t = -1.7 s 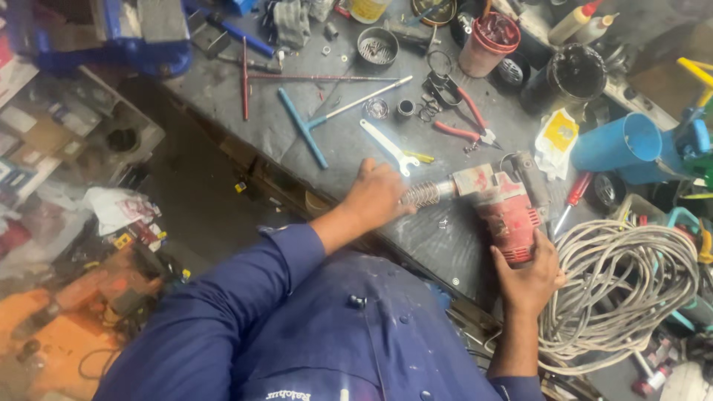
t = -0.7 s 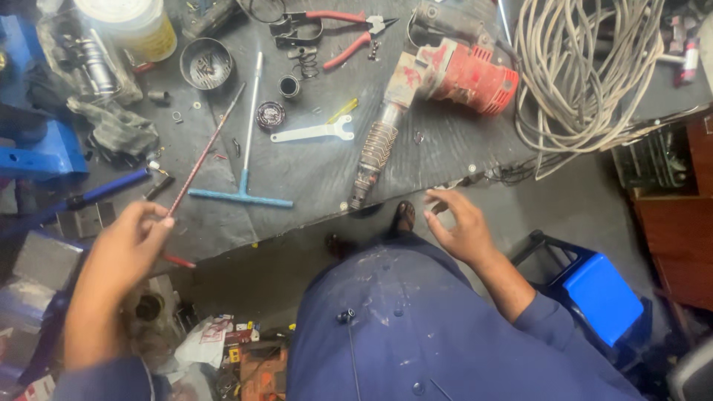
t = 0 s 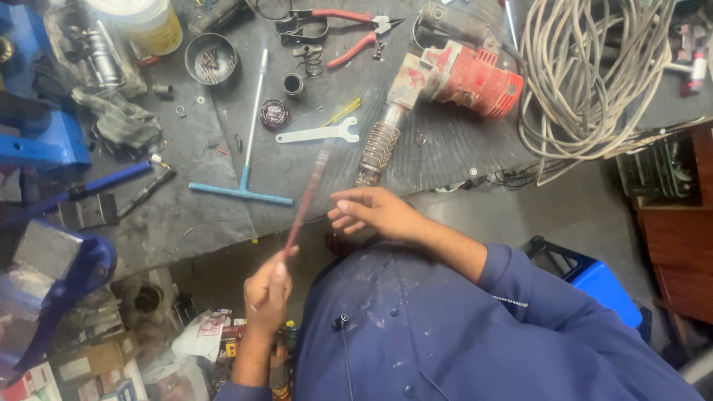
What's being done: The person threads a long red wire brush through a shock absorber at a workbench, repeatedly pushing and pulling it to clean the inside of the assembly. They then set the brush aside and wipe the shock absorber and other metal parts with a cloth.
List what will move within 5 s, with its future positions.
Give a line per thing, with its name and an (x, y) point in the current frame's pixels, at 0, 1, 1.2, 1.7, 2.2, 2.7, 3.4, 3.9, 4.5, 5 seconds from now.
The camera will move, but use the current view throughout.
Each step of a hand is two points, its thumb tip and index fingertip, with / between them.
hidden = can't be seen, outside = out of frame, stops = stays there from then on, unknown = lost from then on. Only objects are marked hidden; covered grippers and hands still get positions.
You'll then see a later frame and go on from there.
red T-handle wrench: (304, 206) (362, 191) (373, 161) (367, 185) (376, 168) (358, 176) (344, 184) (349, 170) (355, 162) (363, 159)
red rotary hammer drill: (432, 78) (432, 78) (432, 78) (416, 84) (410, 85) (408, 84) (414, 77) (416, 85) (428, 59) (438, 47)
left hand: (280, 260)/(294, 246) (340, 242)/(340, 223) (343, 229)/(342, 212) (315, 223)/(333, 224) (320, 212)/(338, 213) (303, 221)/(325, 223) (291, 231)/(307, 231) (321, 207)/(330, 214) (331, 215)/(303, 211) (346, 210)/(335, 196)
right hand: (344, 202)/(331, 197) (372, 161)/(364, 175) (409, 139)/(406, 139) (491, 82)/(506, 19) (497, 70)/(507, 14) (486, 73)/(495, 17) (479, 74)/(487, 18) (476, 53)/(479, 8) (470, 64)/(472, 12) (435, 110)/(433, 76)

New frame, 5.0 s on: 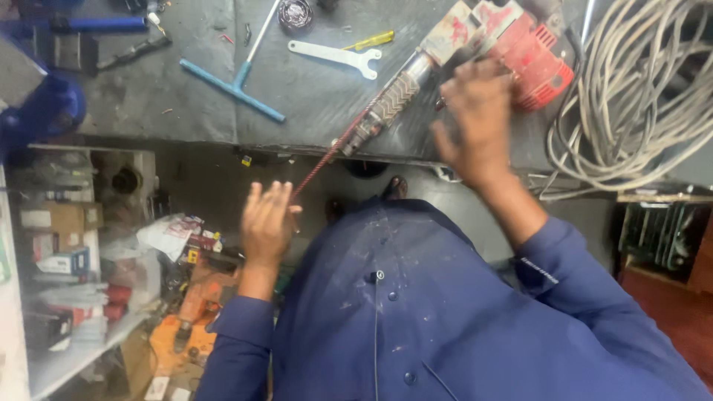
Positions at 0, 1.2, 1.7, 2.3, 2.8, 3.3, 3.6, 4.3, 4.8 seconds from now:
left hand: (298, 204)/(288, 185) (265, 208)/(251, 189) (267, 197)/(288, 206) (273, 202)/(275, 199) (273, 191)/(293, 215) (270, 198)/(289, 213) (266, 224)/(225, 194) (285, 216)/(273, 201) (280, 221)/(264, 201)
right hand: (436, 123)/(444, 81) (310, 178)/(299, 165) stops

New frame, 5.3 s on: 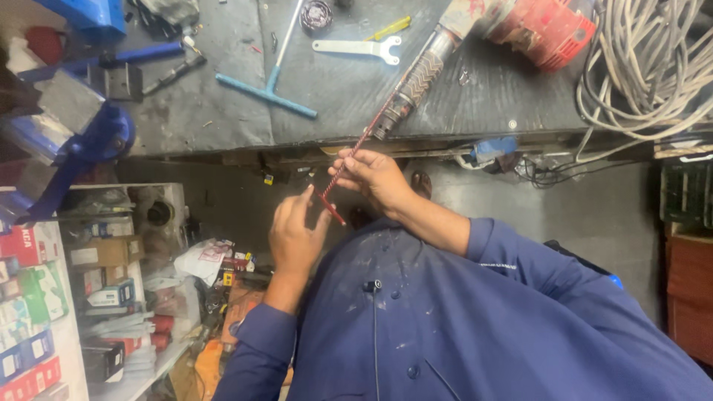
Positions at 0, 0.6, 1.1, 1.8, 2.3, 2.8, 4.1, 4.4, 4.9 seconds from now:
left hand: (328, 211)/(312, 195) (326, 198)/(318, 190) (331, 207)/(318, 193) (309, 180)/(325, 201) (317, 191)/(332, 197) (322, 202)/(310, 191) (312, 191)/(330, 205) (320, 206)/(303, 190) (308, 199)/(296, 191)

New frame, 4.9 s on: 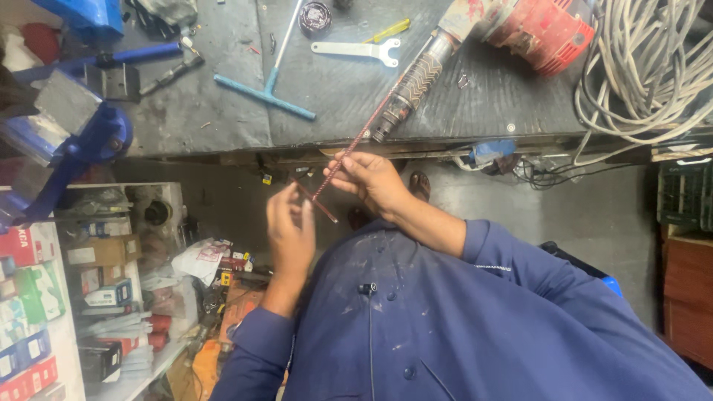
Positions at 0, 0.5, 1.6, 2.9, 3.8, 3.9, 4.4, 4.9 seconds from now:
left hand: (305, 202)/(294, 193) (305, 204)/(293, 192) (303, 196)/(313, 201) (314, 201)/(311, 199) (303, 190)/(317, 204) (306, 202)/(288, 186) (294, 195)/(296, 199) (305, 206)/(285, 197)

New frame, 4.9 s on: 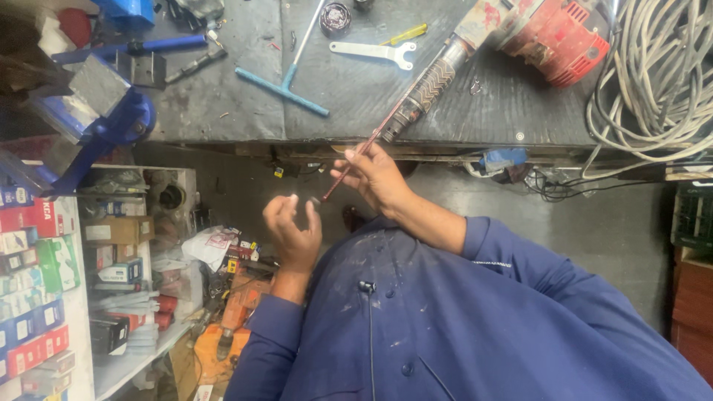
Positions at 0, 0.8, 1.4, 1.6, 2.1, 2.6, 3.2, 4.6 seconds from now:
red T-handle wrench: (370, 140) (369, 136) (370, 136) (366, 140) (364, 134) (364, 138) (327, 135) (357, 146)
left hand: (311, 201)/(292, 192) (246, 195)/(227, 182) (267, 172)/(260, 162) (284, 169)/(281, 162) (287, 168)/(289, 164) (286, 162)/(288, 158) (323, 83)/(315, 48) unknown
right hand: (351, 151)/(354, 151) (355, 148)/(346, 141) (357, 151)/(345, 139) (356, 152)/(349, 146) (358, 148)/(347, 134) (354, 150)/(348, 143) (315, 183)/(303, 177) (351, 181)/(341, 172)

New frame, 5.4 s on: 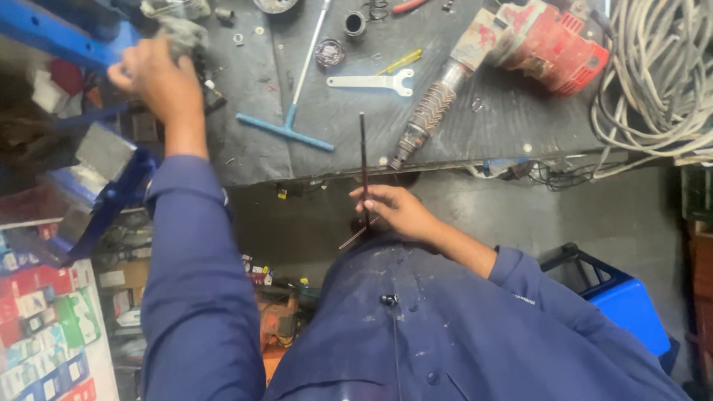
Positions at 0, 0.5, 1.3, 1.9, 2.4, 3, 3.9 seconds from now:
red T-handle wrench: (364, 173) (344, 191) (359, 165) (365, 173) (390, 152) (419, 150) (450, 165)
red rotary hammer drill: (501, 42) (501, 42) (501, 42) (495, 41) (580, 61) (528, 50) (541, 49)
grey cloth rag: (182, 38) (316, 128) (170, 54) stops
left hand: (191, 55)/(175, 32) (307, 130)/(299, 108) (370, 189)/(364, 159) (379, 182)/(374, 164) (407, 169)/(391, 157) (419, 178)/(408, 165) (423, 192)/(418, 185)
right hand: (366, 205)/(353, 196) (358, 213)/(346, 200) (382, 201)/(375, 188) (543, 98)/(599, 39) (617, 66)/outside outside (470, 187)/(472, 149)

